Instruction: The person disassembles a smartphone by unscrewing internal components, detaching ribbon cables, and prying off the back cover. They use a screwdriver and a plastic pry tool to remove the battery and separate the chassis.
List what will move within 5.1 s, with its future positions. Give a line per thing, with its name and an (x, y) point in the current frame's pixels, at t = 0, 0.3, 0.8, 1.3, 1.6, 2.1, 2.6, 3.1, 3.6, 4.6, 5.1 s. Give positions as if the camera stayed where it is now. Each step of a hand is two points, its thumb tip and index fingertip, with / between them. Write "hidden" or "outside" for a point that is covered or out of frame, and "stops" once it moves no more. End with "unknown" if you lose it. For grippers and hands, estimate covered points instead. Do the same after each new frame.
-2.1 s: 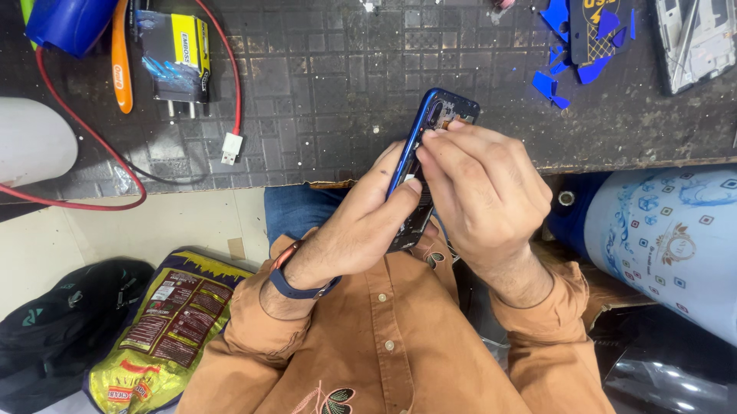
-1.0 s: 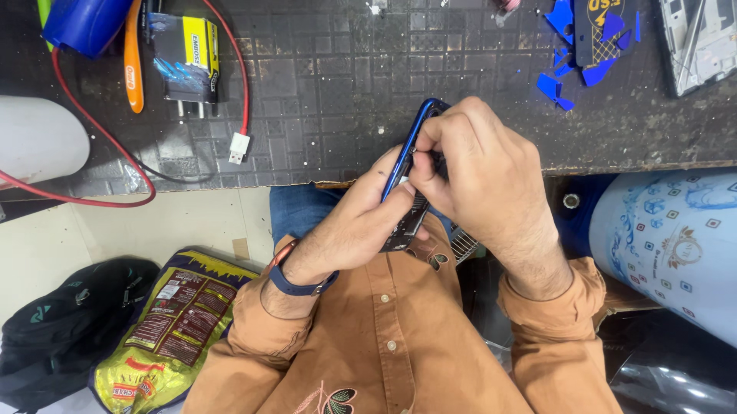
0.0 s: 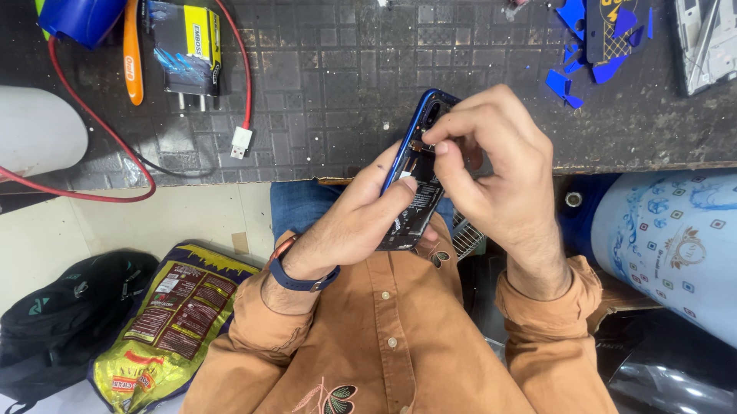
blue smartphone with open back: (421, 170) (421, 170) (409, 155) (394, 134) (405, 122) (414, 112) (403, 110) (406, 110) (400, 114) (402, 128) (398, 122)
left hand: (414, 179)/(435, 140) (413, 178)/(434, 141) (389, 160)/(416, 128) (342, 115)/(414, 99) (352, 93)/(424, 99) (362, 94)/(421, 98) (365, 101)/(416, 87) (363, 96)/(408, 68) (358, 96)/(404, 66) (365, 119)/(411, 105) (354, 103)/(417, 87)
right hand: (437, 140)/(436, 133) (438, 155)/(435, 151) (510, 130)/(505, 138) outside (455, 78)/(462, 71) (444, 101)/(447, 93) (393, 109)/(395, 104) (395, 109)/(394, 100) (389, 105)/(400, 100) (394, 119)/(408, 112) (414, 160)/(437, 157)

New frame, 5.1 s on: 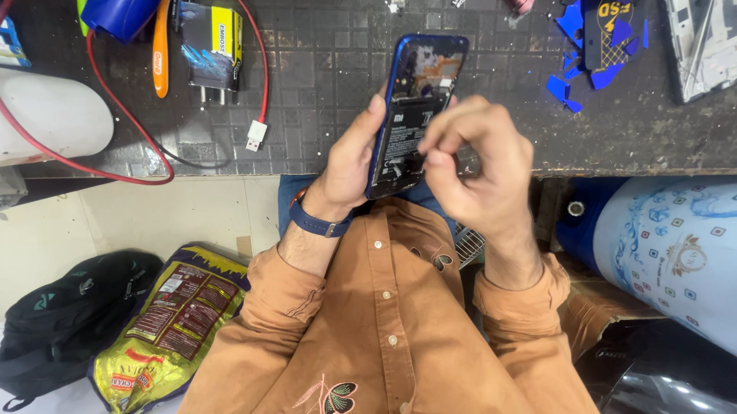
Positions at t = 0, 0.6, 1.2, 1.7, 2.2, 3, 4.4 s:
blue smartphone with open back: (415, 115) (409, 109) (407, 119) (410, 118) (411, 120) (416, 127) (423, 90)
left hand: (375, 95)/(433, 85) (360, 84)/(430, 76) (358, 93)/(428, 80) (358, 99)/(426, 79) (395, 128)/(406, 75) (402, 155)/(414, 81) (341, 42)/(475, 63)
right hand: (431, 146)/(454, 141) (443, 245)/(466, 234) (387, 276)/(404, 269) (385, 272)/(404, 251) (420, 202)/(439, 177) (418, 210)/(437, 188) (478, 140)/(505, 112)

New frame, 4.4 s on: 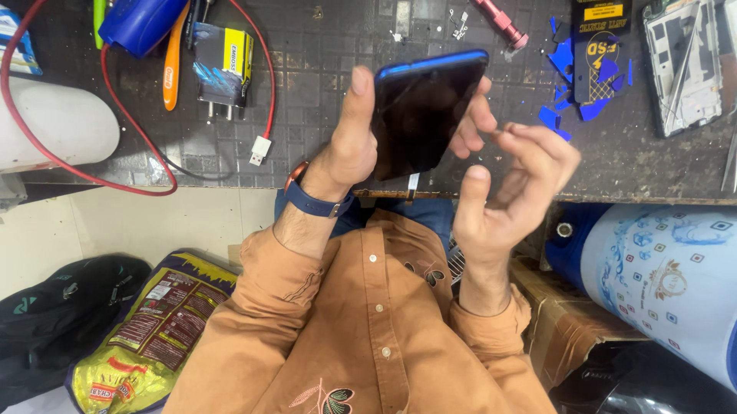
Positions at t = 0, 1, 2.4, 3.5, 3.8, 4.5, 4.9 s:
blue smartphone with open back: (424, 115) (442, 110) (413, 130) (433, 112) (431, 115) (437, 118) (450, 116)
left hand: (347, 68)/(474, 91) (393, 119)/(480, 100) (388, 124)/(472, 98) (386, 135)/(466, 91) (381, 134)/(466, 104) (387, 130)/(468, 103) (392, 132)/(475, 98)
right hand: (474, 163)/(501, 139) (441, 122)/(420, 122) (449, 151)/(435, 131) (463, 136)/(468, 105) (430, 144)/(458, 101) (423, 143)/(462, 103) (548, 90)/(609, 56)

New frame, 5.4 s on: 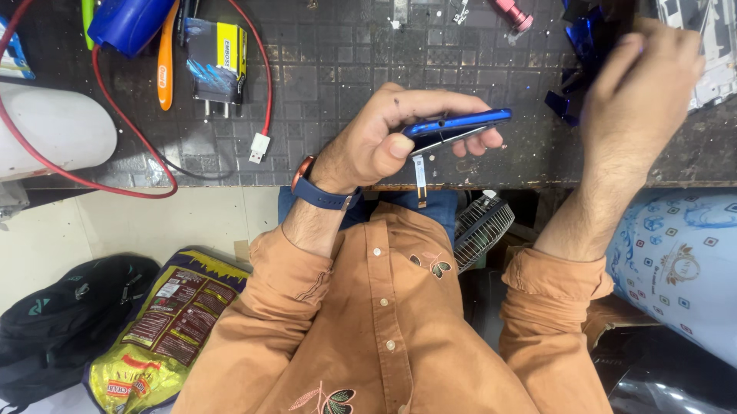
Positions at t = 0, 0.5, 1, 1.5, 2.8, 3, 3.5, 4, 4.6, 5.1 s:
blue smartphone with open back: (456, 127) (457, 133) (460, 138) (459, 136) (457, 121) (457, 121) (456, 113) (456, 110) (457, 117) (452, 117)
black and yellow ESD plastic sheet: (617, 17) (701, 55) (539, 278) (497, 271) (526, 209) (571, 214) (607, 213) (615, 183) (605, 139) (608, 150)
left hand: (393, 149)/(485, 106) (392, 156)/(490, 113) (402, 161)/(487, 116) (407, 161)/(488, 115) (409, 141)/(479, 103) (408, 139)/(482, 102) (400, 132)/(483, 101) (395, 129)/(483, 99) (391, 137)/(480, 101) (389, 134)/(480, 97)
right hand: (636, 60)/(641, 46) (705, 97)/(690, 94) (533, 197)/(549, 140) (524, 153)/(549, 138) (528, 160)/(536, 121) (566, 184)/(533, 119) (559, 149)/(549, 115) (563, 141)/(555, 108) (520, 108)/(558, 100) (509, 109)/(549, 104)

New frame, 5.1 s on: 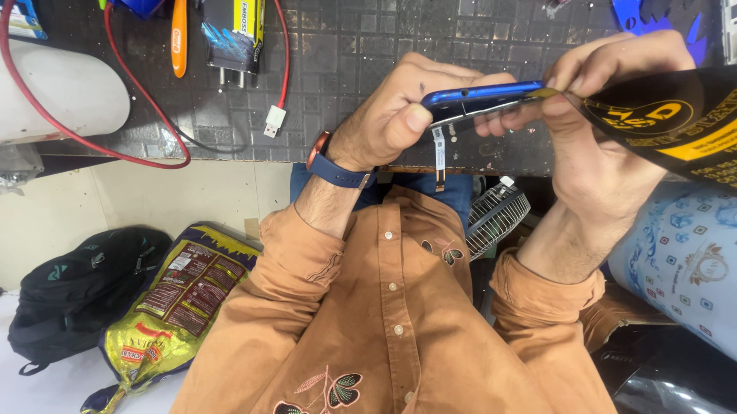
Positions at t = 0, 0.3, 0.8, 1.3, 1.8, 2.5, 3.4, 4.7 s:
blue smartphone with open back: (481, 99) (481, 101) (480, 97) (479, 100) (479, 99) (482, 109) (483, 120) (478, 124)
black and yellow ESD plastic sheet: (691, 132) (690, 145) (686, 150) (681, 149) (675, 148) (659, 122) (660, 251) (615, 254)
left hand: (414, 114)/(512, 79) (414, 115)/(510, 91) (410, 114)/(503, 100) (407, 115)/(501, 102) (407, 113)/(500, 103) (416, 113)/(502, 113) (419, 111)/(504, 128) (413, 117)/(500, 129)
right hand: (544, 92)/(589, 88) (545, 98)/(586, 89) (543, 93)/(582, 90) (538, 94)/(576, 92) (536, 91)/(576, 84) (559, 124)/(603, 86) (534, 121)/(558, 139) (498, 141)/(494, 138)

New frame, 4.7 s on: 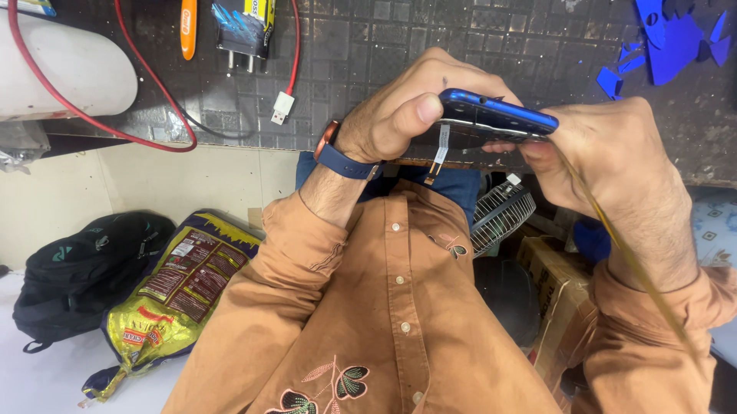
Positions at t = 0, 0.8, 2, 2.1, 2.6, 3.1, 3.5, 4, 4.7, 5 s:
blue smartphone with open back: (495, 117) (496, 115) (465, 67) (447, 71) (466, 73) (472, 84) (467, 94) (466, 95) (470, 100) (472, 103)
black and yellow ESD plastic sheet: (631, 255) (656, 232) (685, 10) outside outside stops
left hand: (430, 107)/(515, 124) (433, 108)/(513, 120) (366, 99)/(510, 61) (366, 109)/(507, 56) (401, 117)/(498, 35) (402, 123)/(498, 50) (407, 134)/(502, 54) (410, 129)/(501, 52) (414, 133)/(499, 64) (415, 137)/(500, 70)
right hand: (513, 136)/(508, 134) (525, 146)/(518, 141) (600, 61)/(581, 67) (546, 39)/(544, 50) (489, 85)/(512, 56) (490, 78)/(506, 69) (510, 97)/(507, 76) (508, 84)/(508, 83) (509, 113)/(510, 94) (505, 123)/(507, 100)

